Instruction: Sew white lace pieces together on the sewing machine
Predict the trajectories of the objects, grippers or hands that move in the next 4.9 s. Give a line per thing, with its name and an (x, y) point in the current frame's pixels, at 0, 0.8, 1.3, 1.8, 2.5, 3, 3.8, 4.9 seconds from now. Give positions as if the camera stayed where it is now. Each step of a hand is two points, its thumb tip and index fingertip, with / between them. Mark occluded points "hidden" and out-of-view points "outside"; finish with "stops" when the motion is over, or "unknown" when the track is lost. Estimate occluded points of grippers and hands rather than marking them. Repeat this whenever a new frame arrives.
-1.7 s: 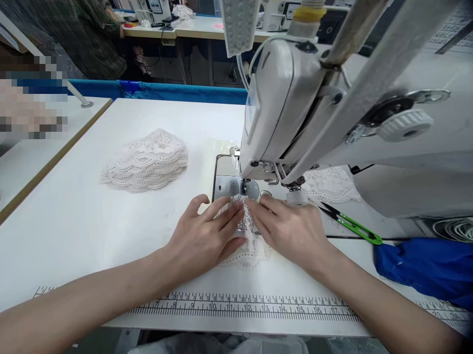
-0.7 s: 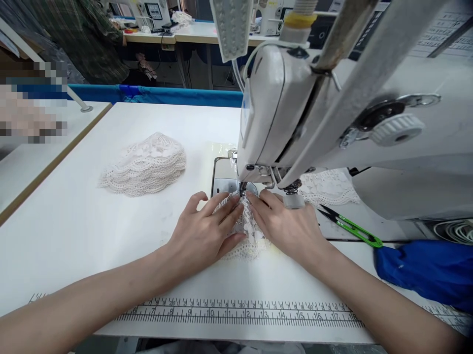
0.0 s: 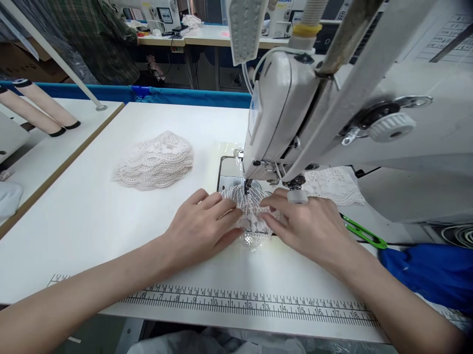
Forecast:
white lace piece: (250, 211) (251, 203) (251, 206) (246, 208) (245, 200) (247, 193) stops
left hand: (241, 228)/(241, 214) (243, 208)/(243, 209) (244, 216)/(237, 227) (240, 224)/(251, 216) (239, 206)/(249, 200) (247, 197)/(249, 207) (245, 196)/(251, 206) (243, 233)/(251, 213)
right hand: (268, 212)/(263, 204) (269, 206)/(262, 209) (269, 214)/(260, 221) (273, 219)/(263, 231) (264, 205)/(255, 207) (256, 199)/(254, 198) (255, 199)/(253, 197) (267, 210)/(259, 219)

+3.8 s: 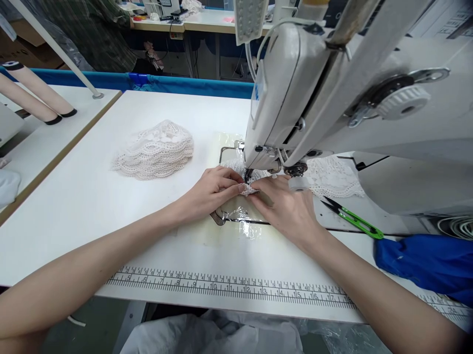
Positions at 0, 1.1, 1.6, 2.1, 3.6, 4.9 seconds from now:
white lace piece: (246, 181) (247, 182) (246, 176) (242, 171) (238, 162) (253, 209)
left hand: (246, 185)/(251, 196) (243, 221)/(252, 203) (243, 211)/(251, 195) (242, 210)/(249, 196) (244, 202)/(246, 183) (251, 218)/(252, 196)
right hand: (256, 190)/(253, 188) (268, 200)/(259, 208) (264, 193)/(253, 195) (258, 197)/(254, 191) (260, 191)/(254, 181) (272, 194)/(257, 181)

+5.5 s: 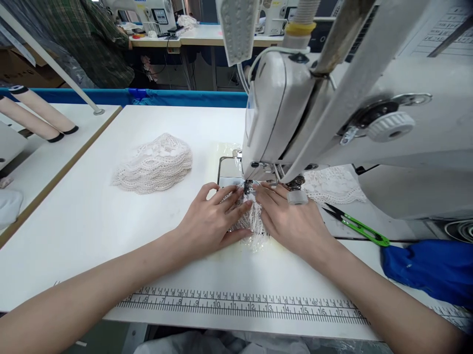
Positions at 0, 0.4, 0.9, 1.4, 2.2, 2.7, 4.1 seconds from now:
white lace piece: (251, 215) (249, 213) (248, 211) (246, 206) (245, 196) (244, 188) (224, 200)
left hand: (250, 229)/(251, 203) (239, 224)/(241, 217) (236, 223)/(249, 216) (236, 215)/(247, 208) (236, 215)/(248, 206) (243, 220)/(248, 206) (237, 224)/(254, 216)
right hand: (268, 203)/(256, 192) (254, 228)/(251, 209) (269, 218)/(251, 220) (266, 211)/(251, 212) (262, 210)/(250, 206) (260, 212)/(251, 207) (261, 205)/(257, 199)

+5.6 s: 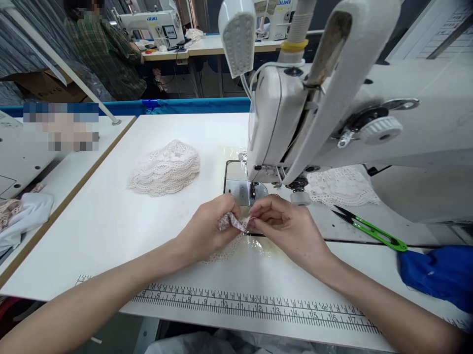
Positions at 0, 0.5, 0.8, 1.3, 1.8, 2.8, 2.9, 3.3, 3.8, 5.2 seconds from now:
white lace piece: (231, 230) (233, 236) (233, 236) (234, 242) (238, 244) (244, 213) (246, 211) (247, 209) (247, 209) (244, 207)
left hand: (240, 222)/(235, 223) (225, 221)/(224, 228) (227, 221)/(224, 230) (230, 224)/(253, 219) (235, 231)/(253, 232) (252, 229)/(257, 214) (252, 225)/(258, 211) (251, 221)/(256, 207) (253, 220)/(256, 205) (232, 200)/(243, 206)
right hand: (252, 221)/(252, 217) (255, 219)/(250, 221) (256, 221)/(247, 222) (262, 247)/(247, 249) (261, 253)/(254, 256) (261, 202)/(257, 204) (269, 205)/(257, 202) (274, 209)/(259, 200) (275, 209)/(261, 197) (267, 208)/(259, 210)

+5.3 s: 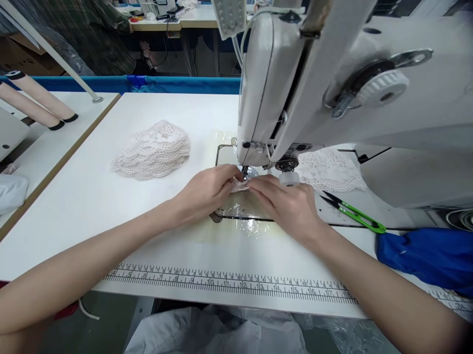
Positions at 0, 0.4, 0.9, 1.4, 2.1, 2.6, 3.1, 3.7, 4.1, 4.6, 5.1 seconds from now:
white lace piece: (236, 186) (237, 183) (232, 181) (231, 178) (229, 175) (228, 169) (227, 166) (228, 164) (228, 162) (239, 205) (249, 194)
left hand: (227, 179)/(239, 184) (237, 182)/(240, 192) (235, 201)/(245, 194) (234, 195)/(245, 189) (235, 200)/(245, 193) (236, 197)/(244, 187) (236, 197)/(244, 186) (239, 196)/(244, 182) (237, 196)/(242, 181) (228, 189)/(228, 188) (228, 197)/(246, 193)
right hand: (261, 185)/(250, 187) (257, 181)/(252, 183) (261, 195)/(253, 202) (263, 191)/(251, 194) (251, 197)/(249, 195) (251, 193)/(249, 189) (250, 192)/(249, 185) (250, 192)/(250, 182) (254, 190)/(252, 184) (253, 197)/(247, 203) (253, 194)/(253, 190)

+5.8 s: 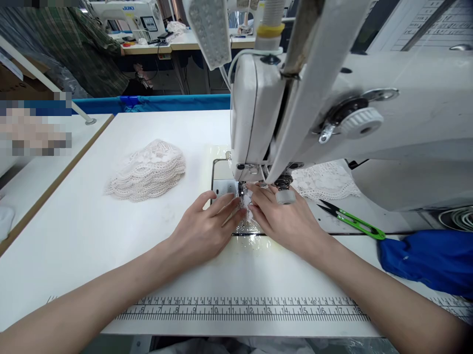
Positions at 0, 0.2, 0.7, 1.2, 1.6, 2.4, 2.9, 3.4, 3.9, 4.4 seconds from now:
white lace piece: (249, 206) (248, 205) (250, 199) (251, 196) (250, 195) (252, 191) (252, 190) (255, 189) (203, 250) (120, 188)
left hand: (232, 220)/(247, 210) (234, 219)/(247, 210) (232, 224)/(245, 213) (233, 217)/(243, 207) (230, 215)/(241, 207) (229, 208)/(238, 198) (229, 204)/(239, 191) (239, 215)/(240, 200) (221, 237)/(224, 236) (93, 161)/(94, 165)
right hand: (255, 202)/(250, 195) (255, 201)/(249, 194) (262, 209)/(250, 212) (264, 207)/(248, 204) (261, 208)/(247, 209) (260, 206)/(246, 207) (259, 204)/(246, 200) (266, 205)/(248, 197) (234, 234)/(221, 229) (136, 184)/(150, 189)

